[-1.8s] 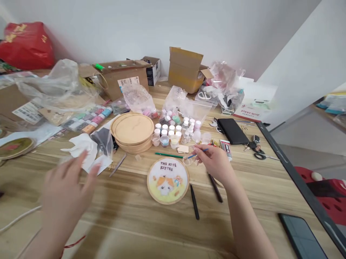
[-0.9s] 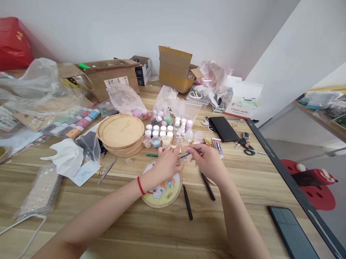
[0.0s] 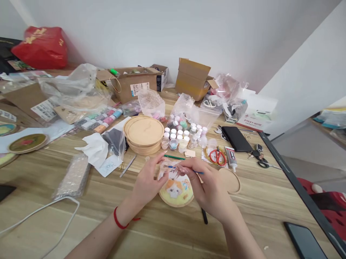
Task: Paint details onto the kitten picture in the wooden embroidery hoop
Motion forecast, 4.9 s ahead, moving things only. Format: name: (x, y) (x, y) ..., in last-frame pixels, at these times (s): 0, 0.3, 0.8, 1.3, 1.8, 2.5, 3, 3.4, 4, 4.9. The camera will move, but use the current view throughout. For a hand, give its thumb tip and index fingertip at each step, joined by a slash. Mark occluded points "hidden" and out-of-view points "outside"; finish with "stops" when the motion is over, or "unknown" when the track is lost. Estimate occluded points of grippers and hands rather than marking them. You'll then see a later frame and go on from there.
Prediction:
blue paintbrush: (183, 169) (179, 167) (179, 170) (179, 166) (177, 167) (178, 169) (178, 167) (177, 169) (178, 168) (203, 160)
small clear paint pot with hinged lid: (164, 168) (162, 168) (162, 169) (162, 169) (162, 170) (163, 168) (161, 166) (160, 167) (161, 168) (178, 160)
left hand: (164, 169)/(162, 153) (163, 172)/(160, 155) (163, 174)/(160, 157) (163, 174)/(159, 157) (164, 173)/(160, 157) (164, 173)/(160, 157) (162, 171)/(159, 157) (162, 171)/(158, 157) (162, 172)/(159, 157) (181, 166)/(177, 143)
right hand: (187, 170)/(179, 170) (182, 165)/(175, 168) (181, 167)/(174, 172) (182, 165)/(176, 171) (181, 165)/(176, 171) (180, 165)/(176, 172) (180, 166)/(174, 172) (179, 167)/(174, 175) (180, 164)/(173, 165) (208, 156)/(199, 155)

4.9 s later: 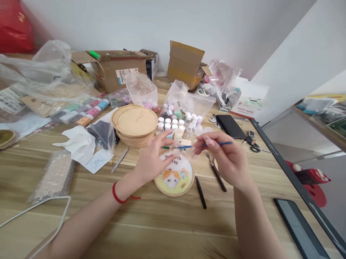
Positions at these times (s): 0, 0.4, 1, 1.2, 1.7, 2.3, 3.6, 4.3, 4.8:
blue paintbrush: (202, 145) (217, 140) (209, 144) (209, 144) (207, 149) (206, 149) (207, 146) (206, 144) (212, 149)
small clear paint pot with hinged lid: (175, 147) (184, 141) (186, 142) (185, 143) (182, 147) stops
left hand: (177, 155)/(172, 131) (193, 148)/(191, 123) (186, 148)/(189, 128) (185, 149)/(187, 128) (184, 151)/(186, 130) (183, 151)/(186, 131) (183, 151)/(185, 132) (182, 151)/(185, 135) (183, 153)/(187, 137)
right hand: (207, 140)/(197, 141) (224, 135)/(216, 142) (214, 142)/(206, 146) (212, 142)/(206, 147) (210, 146)/(204, 150) (208, 144)/(202, 151) (210, 140)/(204, 149) (211, 136)/(205, 145) (226, 143)/(220, 150)

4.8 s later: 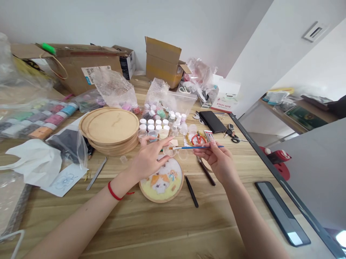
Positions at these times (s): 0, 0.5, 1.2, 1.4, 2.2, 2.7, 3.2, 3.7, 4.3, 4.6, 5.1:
blue paintbrush: (198, 147) (205, 164) (197, 168) (199, 167) (205, 157) (201, 155) (203, 169) (201, 170) (210, 163) (201, 164) (207, 161)
small clear paint pot with hinged lid: (169, 150) (164, 143) (165, 144) (165, 144) (172, 151) (173, 153) (167, 146) (170, 148) (172, 152) (175, 155) (170, 149)
left hand: (170, 155)/(172, 138) (167, 149)/(164, 132) (167, 149)/(165, 132) (166, 149)/(166, 132) (172, 155)/(173, 139) (174, 157)/(176, 141) (167, 151)/(169, 135) (169, 152)/(170, 136) (173, 157)/(175, 140) (177, 160)/(179, 145) (170, 153)/(171, 138)
right hand: (210, 140)/(206, 147) (219, 159)/(212, 165) (209, 164)/(203, 164) (211, 163)/(205, 163) (220, 153)/(209, 156) (213, 149)/(206, 154) (216, 164)/(208, 169) (213, 167)/(206, 170) (226, 162)/(217, 164) (209, 161)/(199, 163) (223, 158)/(214, 162)

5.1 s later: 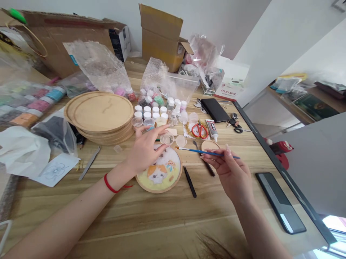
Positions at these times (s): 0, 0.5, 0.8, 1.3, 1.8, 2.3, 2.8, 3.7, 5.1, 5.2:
blue paintbrush: (207, 153) (198, 165) (198, 166) (208, 161) (198, 153) (204, 153) (194, 165) (208, 158) (196, 168) (197, 168)
small clear paint pot with hinged lid: (167, 139) (166, 138) (165, 138) (166, 139) (170, 146) (167, 139) (165, 139) (166, 139) (157, 154) (157, 154)
left hand: (167, 143)/(168, 127) (166, 142)/(166, 125) (166, 142)/(167, 126) (167, 144)/(169, 127) (173, 150)/(176, 134) (167, 144)/(169, 127) (167, 142)/(167, 125) (168, 144)/(169, 126) (160, 156)/(150, 138) (159, 160)/(149, 142)
right hand: (225, 150)/(216, 153) (211, 163)/(204, 165) (211, 164)/(205, 166) (225, 161)/(217, 162) (209, 148)/(200, 153) (221, 150)/(212, 153) (207, 161)/(201, 164) (225, 157)/(215, 158) (210, 165)/(203, 168) (211, 165)/(203, 168)

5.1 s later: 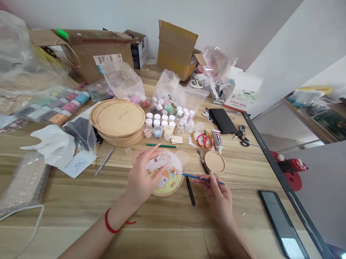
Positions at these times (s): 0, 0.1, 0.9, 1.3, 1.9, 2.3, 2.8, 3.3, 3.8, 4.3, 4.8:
blue paintbrush: (198, 178) (198, 178) (202, 176) (192, 166) (198, 179) (197, 179) (198, 181) (199, 181) (198, 182) (200, 170) (193, 163)
small clear paint pot with hinged lid: (163, 161) (163, 162) (163, 165) (164, 162) (148, 152) (148, 153) (149, 153) (149, 154) (149, 154) (162, 161) (161, 158)
left hand: (165, 163)/(158, 147) (164, 167)/(157, 150) (167, 169)/(165, 153) (167, 166)/(166, 151) (151, 157)/(143, 142) (151, 157)/(143, 142) (152, 158)/(143, 142) (152, 158)/(144, 143) (153, 158)/(144, 143) (166, 164)/(162, 147) (165, 162)/(159, 145)
right hand: (211, 177)/(204, 179) (212, 177)/(204, 179) (221, 178)/(211, 179) (207, 162)/(199, 167) (213, 177)/(206, 179) (210, 179)/(203, 181) (211, 180)/(203, 181) (212, 182)/(205, 182) (211, 181)/(205, 182) (217, 172)/(206, 173) (211, 159)/(201, 163)

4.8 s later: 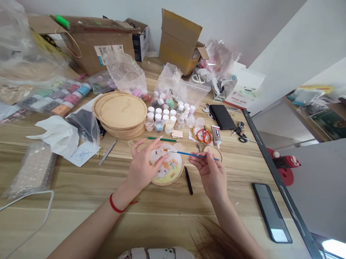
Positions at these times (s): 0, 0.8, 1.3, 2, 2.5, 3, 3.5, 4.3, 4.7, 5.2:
blue paintbrush: (192, 155) (198, 174) (199, 175) (193, 166) (200, 161) (197, 170) (196, 169) (186, 160) (199, 157) (195, 166)
small clear paint pot with hinged lid: (162, 150) (153, 148) (153, 147) (167, 156) (156, 149) (151, 147) (152, 147) (161, 154) (151, 147) (148, 145)
left hand: (165, 154)/(161, 138) (156, 151)/(147, 137) (156, 151)/(149, 136) (167, 159)/(166, 145) (158, 152)/(153, 138) (155, 151)/(148, 137) (155, 151)/(148, 137) (162, 157)/(160, 142) (155, 151)/(147, 136) (152, 149)/(143, 134)
right hand: (209, 151)/(200, 156) (212, 175)/(206, 176) (213, 176)/(206, 177) (204, 164)/(194, 167) (215, 160)/(208, 163) (212, 170)/(205, 173) (210, 169)/(203, 172) (199, 155)/(191, 161) (216, 155)/(207, 159) (208, 163)/(201, 166)

